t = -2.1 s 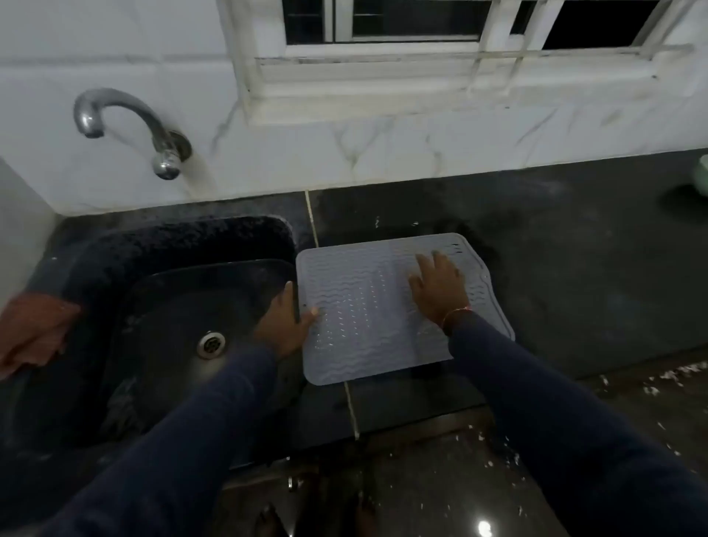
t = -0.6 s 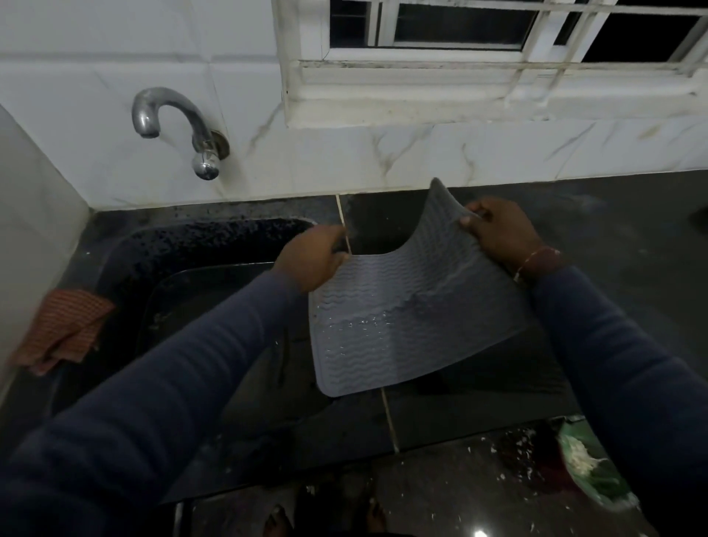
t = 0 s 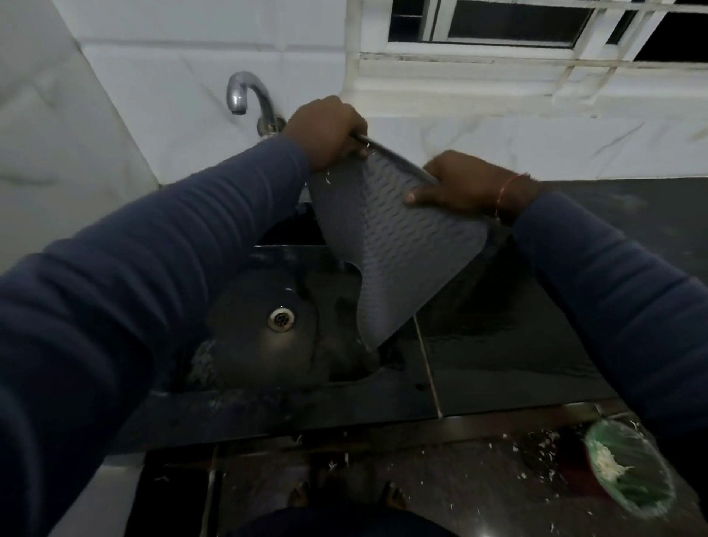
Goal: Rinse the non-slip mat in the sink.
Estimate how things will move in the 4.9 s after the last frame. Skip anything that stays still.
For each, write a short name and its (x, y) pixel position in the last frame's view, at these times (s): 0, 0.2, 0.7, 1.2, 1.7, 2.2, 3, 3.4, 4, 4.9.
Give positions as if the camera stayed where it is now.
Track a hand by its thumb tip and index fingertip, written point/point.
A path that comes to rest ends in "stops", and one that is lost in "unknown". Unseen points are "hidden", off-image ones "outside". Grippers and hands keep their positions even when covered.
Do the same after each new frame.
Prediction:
grey ribbed non-slip mat: (389, 235) (359, 229) (326, 236) (289, 209) (296, 213) (284, 218) (285, 246) (386, 238) (472, 301) (491, 303)
left hand: (364, 149)/(361, 145) (321, 158)/(314, 159) (255, 155)/(256, 158) (218, 136)/(227, 136) (202, 140)/(210, 141) (203, 145)/(212, 143) (202, 163)/(212, 161) (397, 88)/(390, 68) (396, 271)/(393, 276) (406, 338)/(391, 331)
right hand: (403, 198)/(421, 197) (398, 195)/(417, 200) (373, 169)/(386, 177) (348, 148)/(347, 155) (334, 133)/(332, 138) (324, 143)/(327, 148) (325, 182)/(325, 187) (474, 198)/(468, 204) (582, 306)/(578, 316) (556, 339)/(553, 344)

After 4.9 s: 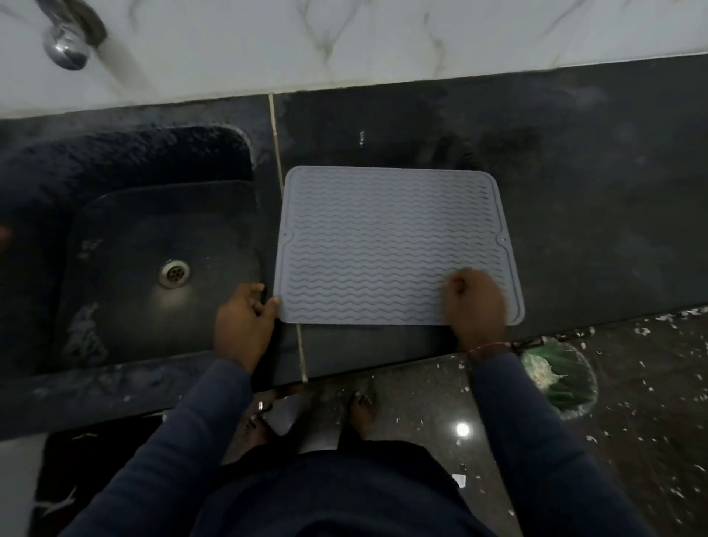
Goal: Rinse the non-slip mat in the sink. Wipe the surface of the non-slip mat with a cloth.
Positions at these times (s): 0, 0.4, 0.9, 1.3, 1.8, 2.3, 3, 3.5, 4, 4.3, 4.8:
red-orange checked cloth: outside outside outside outside (261, 328) (407, 303) (403, 277) (444, 293) (498, 319) (415, 311) (387, 311)
left hand: (275, 295)/(261, 288) (172, 323)/(174, 320) outside outside (243, 328)/(253, 327) (359, 287)/(354, 284) (353, 268)/(352, 250) (352, 276)/(354, 257) (343, 283)/(353, 252) (357, 278)/(355, 254) (354, 275)/(354, 253)
right hand: (451, 283)/(449, 289) (193, 307)/(195, 310) (24, 316)/(37, 318) (87, 318)/(84, 330) (254, 307)/(269, 299) (422, 297)/(440, 275) (392, 313)/(402, 275) (427, 290)/(437, 283) (491, 303)/(499, 298) (396, 340)/(394, 310) (372, 318)/(379, 302)

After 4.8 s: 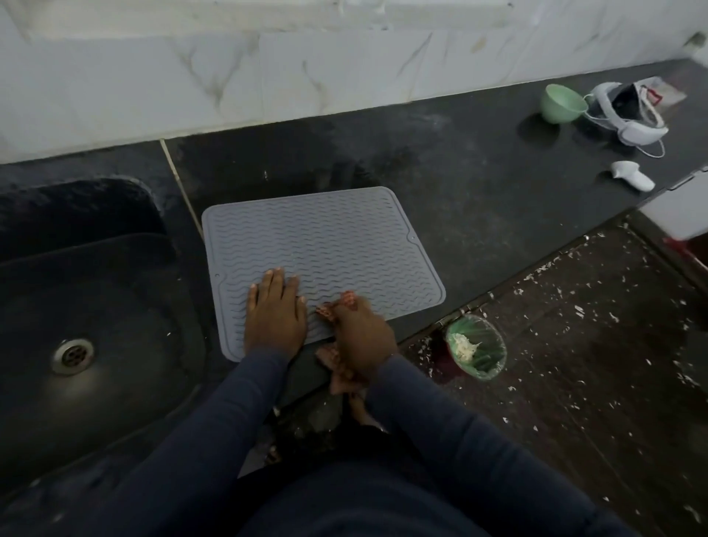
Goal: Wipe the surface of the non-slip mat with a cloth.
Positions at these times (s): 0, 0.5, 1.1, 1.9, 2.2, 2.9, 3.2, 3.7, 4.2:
red-orange checked cloth: (337, 321) (331, 319) (322, 318) (393, 287) (376, 262) (360, 280) (362, 284) (314, 308) (336, 298)
left hand: (299, 297)/(292, 276) (300, 297)/(292, 276) (293, 279)/(283, 274) (289, 286)/(279, 273) stops
right hand: (327, 330)/(328, 315) (323, 336)/(317, 317) (307, 316)/(308, 310) (381, 282)/(383, 276) (394, 251)/(385, 254) (383, 276)/(387, 290) (351, 290)/(373, 263) (324, 330)/(313, 305) (330, 303)/(324, 286)

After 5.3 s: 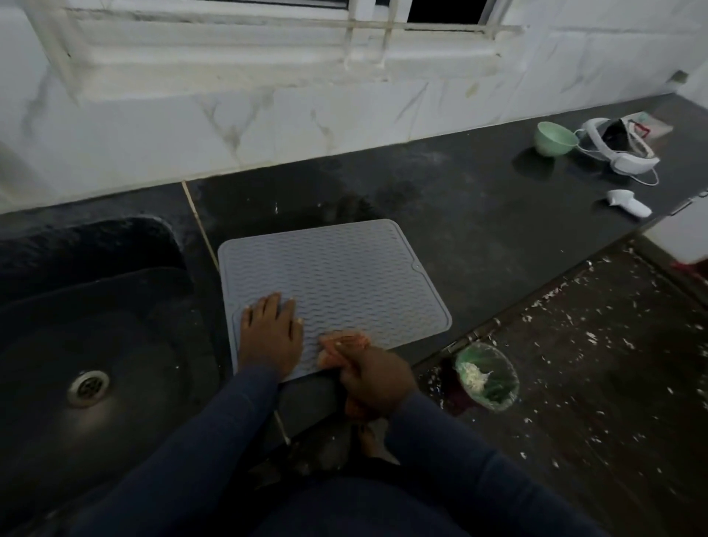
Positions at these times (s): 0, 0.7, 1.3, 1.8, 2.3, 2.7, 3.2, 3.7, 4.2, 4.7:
red-orange checked cloth: (343, 352) (450, 329) (444, 323) (440, 311) (398, 305) (388, 308) (357, 306) (404, 298) (390, 306) (356, 311)
right hand: (343, 373)/(336, 350) (453, 343)/(451, 331) (446, 330)/(452, 324) (441, 322)/(443, 310) (399, 317)/(393, 305) (380, 306)/(368, 291) (354, 324)/(359, 297) (401, 310)/(397, 309) (388, 317)/(385, 310) (345, 328)/(344, 320)

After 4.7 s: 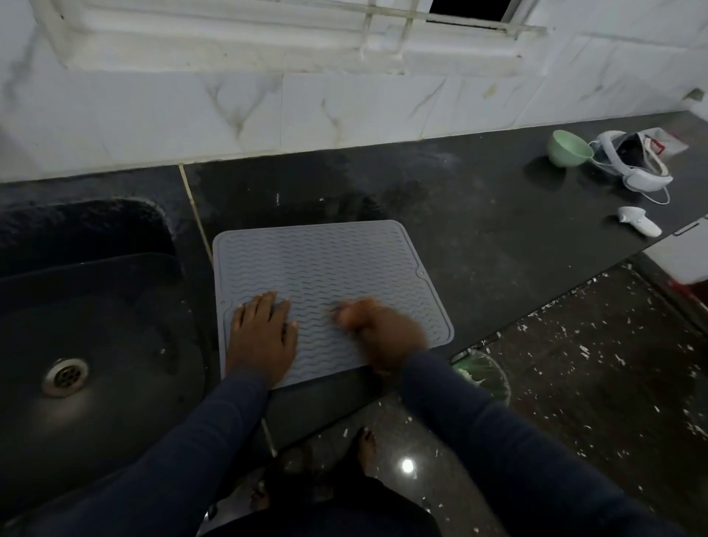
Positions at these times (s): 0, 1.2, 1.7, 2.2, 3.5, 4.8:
red-orange checked cloth: (356, 318) (444, 331) (437, 334) (389, 319) (390, 282) (304, 303)
left hand: (292, 322)/(283, 302) (291, 321)/(284, 305) (292, 321)/(284, 303) (291, 321)/(284, 305) (299, 302)/(295, 286) (294, 305)/(290, 284)
right hand: (343, 335)/(342, 326) (444, 337)/(446, 331) (436, 332)/(437, 332) (380, 327)/(381, 316) (389, 284)/(390, 280) (301, 306)/(303, 294)

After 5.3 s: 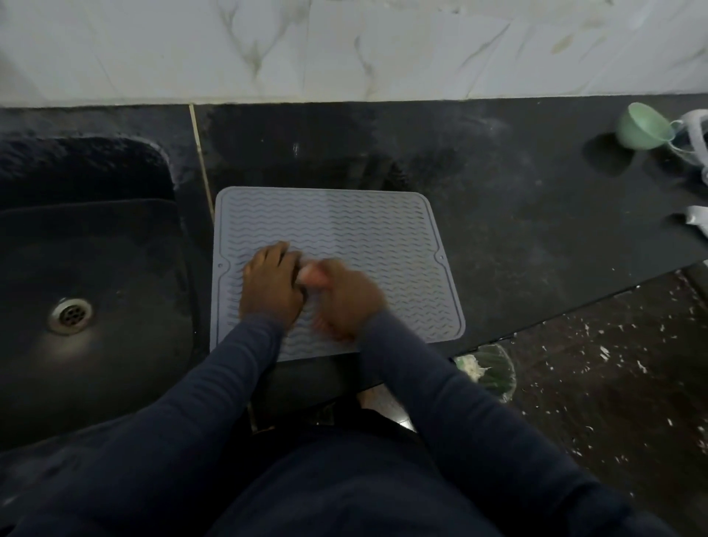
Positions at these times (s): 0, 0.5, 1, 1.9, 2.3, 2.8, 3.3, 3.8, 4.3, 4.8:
red-orange checked cloth: (315, 279) (330, 278) (379, 272) (438, 269) (360, 266) (313, 269) (308, 264) (342, 234) (399, 238) (413, 242)
left hand: (299, 277)/(296, 254) (300, 275)/(296, 251) (294, 271)/(297, 250) (291, 273)/(295, 254) (292, 271)/(293, 251) (295, 276)/(295, 252) (294, 273)/(293, 249) (296, 271)/(295, 249) (292, 271)/(295, 251) (313, 262)/(310, 239)
right hand: (312, 282)/(319, 274) (321, 277)/(331, 283) (369, 262)/(381, 273) (440, 273)/(445, 268) (352, 268)/(360, 264) (310, 272)/(314, 268) (304, 259)/(310, 258) (335, 234)/(339, 234) (388, 230)/(406, 249) (411, 238)/(417, 240)

